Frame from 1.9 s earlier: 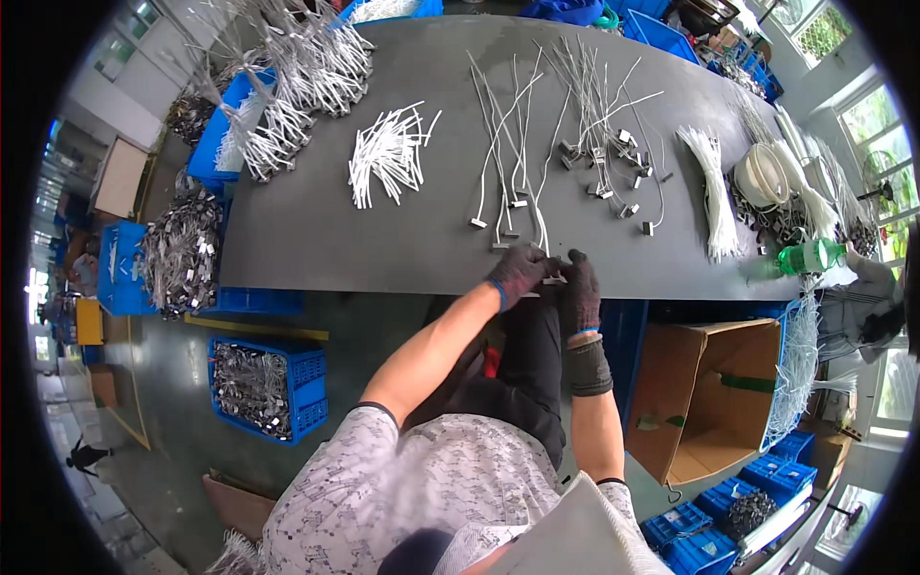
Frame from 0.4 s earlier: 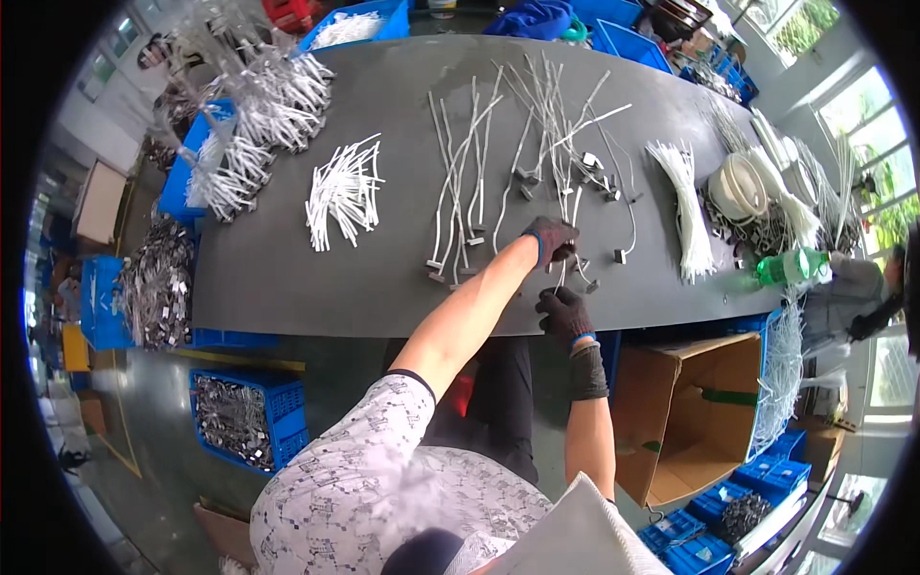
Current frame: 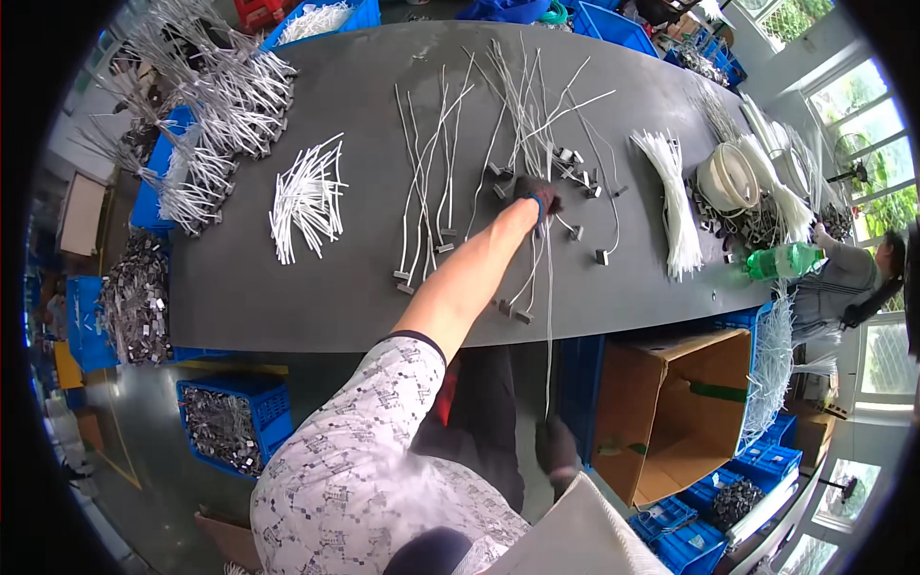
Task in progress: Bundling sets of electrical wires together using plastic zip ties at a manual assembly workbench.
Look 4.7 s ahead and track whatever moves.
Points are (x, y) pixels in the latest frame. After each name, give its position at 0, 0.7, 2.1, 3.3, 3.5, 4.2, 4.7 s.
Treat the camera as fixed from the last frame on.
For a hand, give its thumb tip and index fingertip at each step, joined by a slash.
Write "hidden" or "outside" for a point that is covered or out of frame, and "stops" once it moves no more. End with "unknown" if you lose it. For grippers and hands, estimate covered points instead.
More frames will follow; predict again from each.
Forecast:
wire with metal end piece: (549, 309) (500, 325) (478, 195) hidden hidden hidden hidden
wire with metal end piece: hidden (524, 238) (530, 219) (476, 369) (483, 372) (448, 209) (455, 206)
short white sleeve tube: hidden (417, 190) (476, 258) hidden hidden hidden hidden
short white sleeve tube: hidden hidden hidden (411, 175) (449, 184) (492, 269) (479, 256)
left hand: (555, 200)/(556, 206) (442, 216)/(451, 217) (364, 213)/(357, 210) (426, 223)/(429, 218) (444, 244)/(448, 243) (492, 310)/(496, 308) (332, 228)/(321, 228)
right hand: (541, 428)/(541, 430) (549, 426)/(548, 420) (530, 309)/(540, 298) (541, 434)/(542, 431) (542, 435)/(543, 432) (501, 306)/(509, 285) (526, 269)/(534, 275)

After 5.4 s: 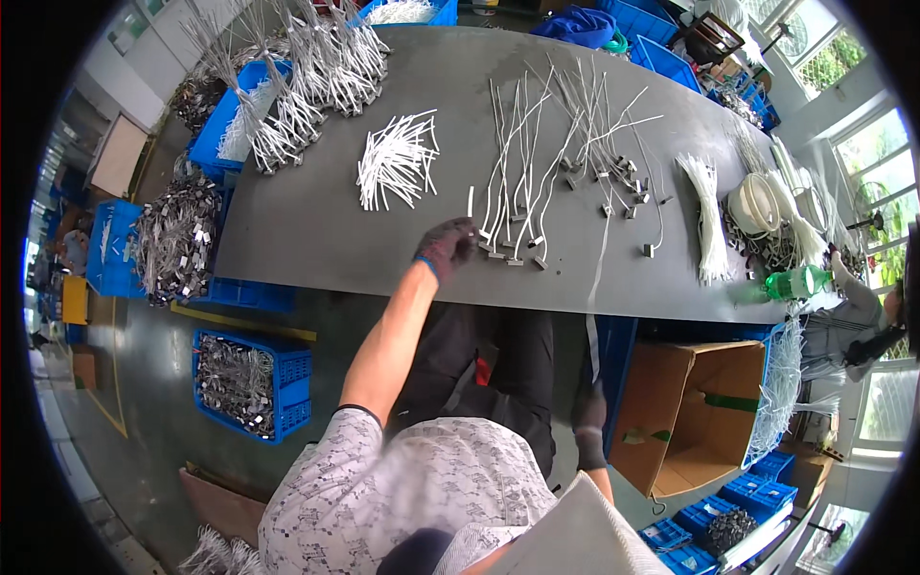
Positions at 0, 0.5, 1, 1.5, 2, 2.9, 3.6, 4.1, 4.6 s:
wire with metal end piece: (594, 295) (561, 313) (568, 302) (531, 190) hidden hidden hidden hidden hidden
wire with metal end piece: (655, 184) (655, 184) (655, 184) (655, 184) (658, 188) (576, 298) (542, 303) (550, 229) (530, 168)
short white sleeve tube: (470, 206) (533, 182) (558, 212) (560, 266) hidden hidden hidden hidden hidden
short white sleeve tube: hidden hidden hidden hidden hidden (435, 189) (495, 164) (552, 236) hidden
left hand: (469, 226)/(469, 227) (562, 207)/(564, 212) (573, 243)/(571, 253) (576, 293)/(571, 288) (486, 198)/(475, 205) (454, 205)/(454, 207) (505, 192)/(507, 193) (558, 255)/(556, 259) (543, 234)/(541, 250)
right hand: (584, 389)/(583, 385) (579, 406)/(580, 406) (569, 390)/(567, 387) (592, 284)/(574, 284) (642, 250)/(656, 240) (584, 414)/(583, 411) (594, 391)/(595, 385) (584, 338)/(578, 336) (599, 235)/(606, 229)

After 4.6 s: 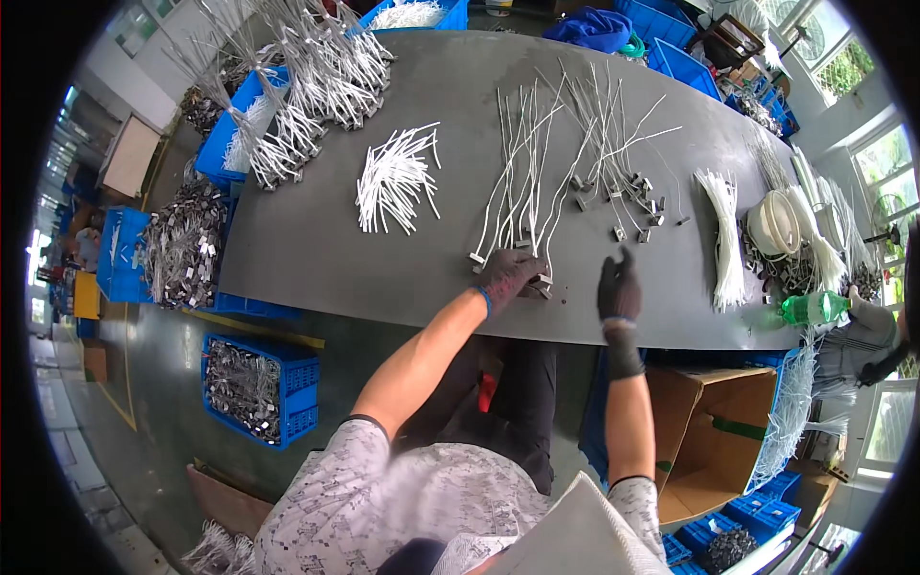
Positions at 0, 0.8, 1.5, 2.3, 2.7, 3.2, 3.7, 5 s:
wire with metal end piece: hidden (629, 302) (554, 337) (534, 202) hidden hidden hidden hidden
wire with metal end piece: hidden hidden hidden hidden (603, 185) (611, 320) (559, 334) (531, 192)
short white sleeve tube: hidden (431, 199) (480, 193) hidden hidden hidden hidden hidden
short white sleeve tube: hidden hidden hidden hidden hidden hidden (488, 188) (537, 255)
left hand: (547, 263)/(544, 279) (443, 217)/(440, 220) (509, 216)/(514, 219) (547, 277)/(544, 287) (414, 211)/(401, 216) (428, 225)/(426, 230) (521, 209)/(525, 213) (549, 286)/(550, 292)
right hand: (609, 262)/(616, 254) (608, 417)/(613, 412) (584, 433)/(584, 431) (580, 274)/(588, 261) (614, 234)/(621, 230) (584, 430)/(587, 427) (587, 421)/(587, 419) (572, 265)/(569, 267)

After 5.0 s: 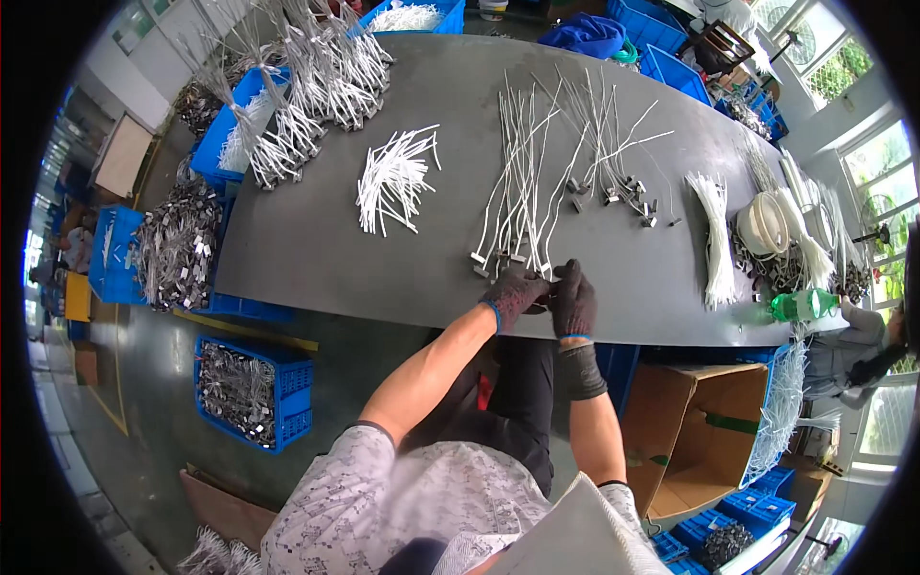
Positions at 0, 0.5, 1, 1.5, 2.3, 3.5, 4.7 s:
wire with metal end piece: hidden (594, 154) (599, 281) (553, 318) (552, 221) hidden hidden
wire with metal end piece: hidden hidden hidden hidden hidden (610, 200) (565, 330)
short white sleeve tube: hidden hidden hidden (492, 192) (573, 301) hidden hidden
left hand: (548, 284)/(549, 290) (457, 172)/(451, 178) (452, 184)/(447, 186) (526, 208)/(529, 212) (587, 315)/(582, 318) (411, 209)/(394, 209) (539, 221)/(540, 225)
right hand: (570, 264)/(566, 266) (582, 205)/(585, 210) (590, 390)/(594, 383) (581, 410)/(578, 402) (589, 331)/(589, 316) (611, 251)/(616, 254) (580, 421)/(584, 424)

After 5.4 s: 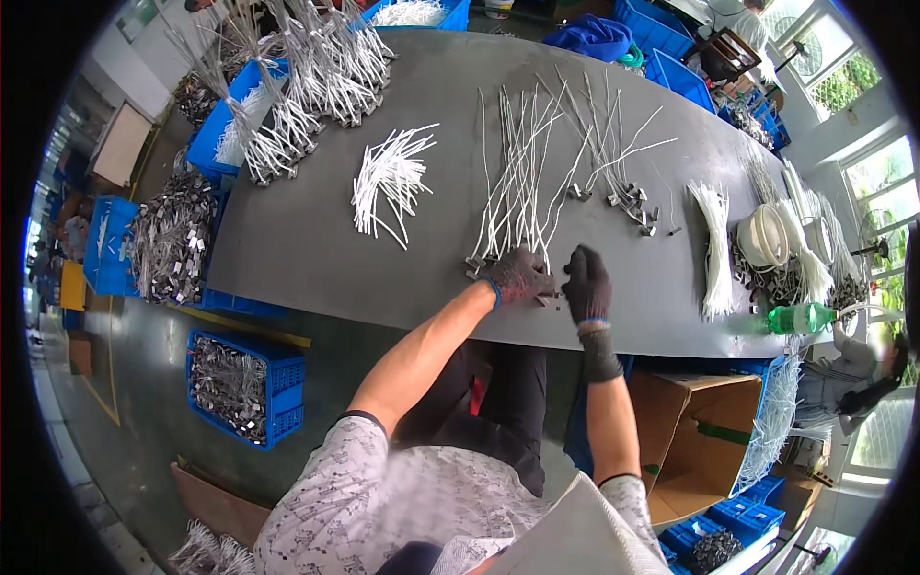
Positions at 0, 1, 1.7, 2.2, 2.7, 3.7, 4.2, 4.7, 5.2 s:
wire with metal end piece: hidden (598, 239) (557, 339) (548, 356) (574, 195) hidden hidden hidden hidden
wire with metal end piece: hidden hidden hidden hidden hidden (621, 282) (573, 331) (567, 341) (533, 201)
short white sleeve tube: hidden hidden (511, 189) (534, 220) (568, 293) hidden hidden hidden hidden
short white sleeve tube: (391, 233) (391, 233) (391, 233) (391, 233) (391, 233) (405, 236) (543, 216) (553, 233) (560, 285)
left hand: (554, 286)/(539, 287) (404, 240)/(398, 246) (535, 217)/(537, 220) (543, 247)/(544, 251) (571, 325)/(566, 324) (417, 246)/(416, 254) (563, 237)/(564, 237) (562, 274)/(559, 277) (563, 318)/(559, 317)
right hand: (578, 255)/(587, 244) (603, 318)/(596, 321) (571, 432)/(572, 431) (580, 435)/(573, 431) (597, 300)/(570, 297) (580, 394)/(582, 387) (567, 424)/(566, 420) (564, 422)/(567, 417) (579, 328)/(601, 303)

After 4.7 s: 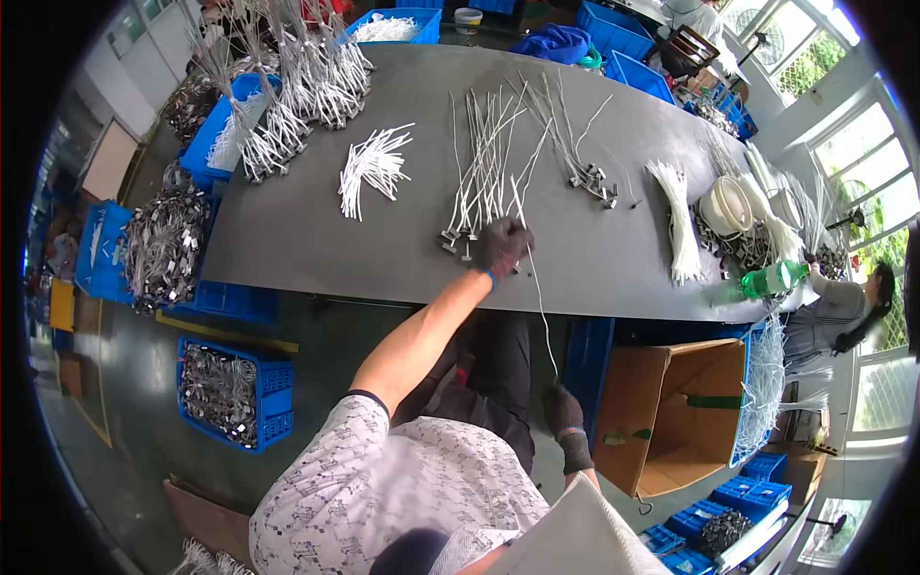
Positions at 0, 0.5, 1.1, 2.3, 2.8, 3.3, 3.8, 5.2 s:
wire with metal end piece: (540, 302) (497, 172) (541, 175) (517, 193) stops
wire with metal end piece: hidden hidden hidden (591, 307) (521, 302) (524, 312) (511, 214) hidden
short white sleeve tube: (517, 201) (528, 249) (544, 243) (533, 233) stops
short white sleeve tube: hidden hidden hidden hidden (470, 181) (483, 187) (527, 295) hidden
left hand: (529, 237)/(526, 241) (534, 277)/(531, 278) (542, 258)/(543, 262) (389, 212)/(392, 216) (490, 202)/(494, 204) (496, 217)/(497, 220) (524, 252)/(525, 261) (446, 206)/(435, 204)
right hand: (548, 390)/(551, 386) (550, 288)/(567, 260) (538, 266)/(537, 259) (571, 393)/(571, 392) (552, 396)/(553, 394) (556, 409)/(559, 407) (539, 326)/(538, 318) (591, 214)/(602, 199)

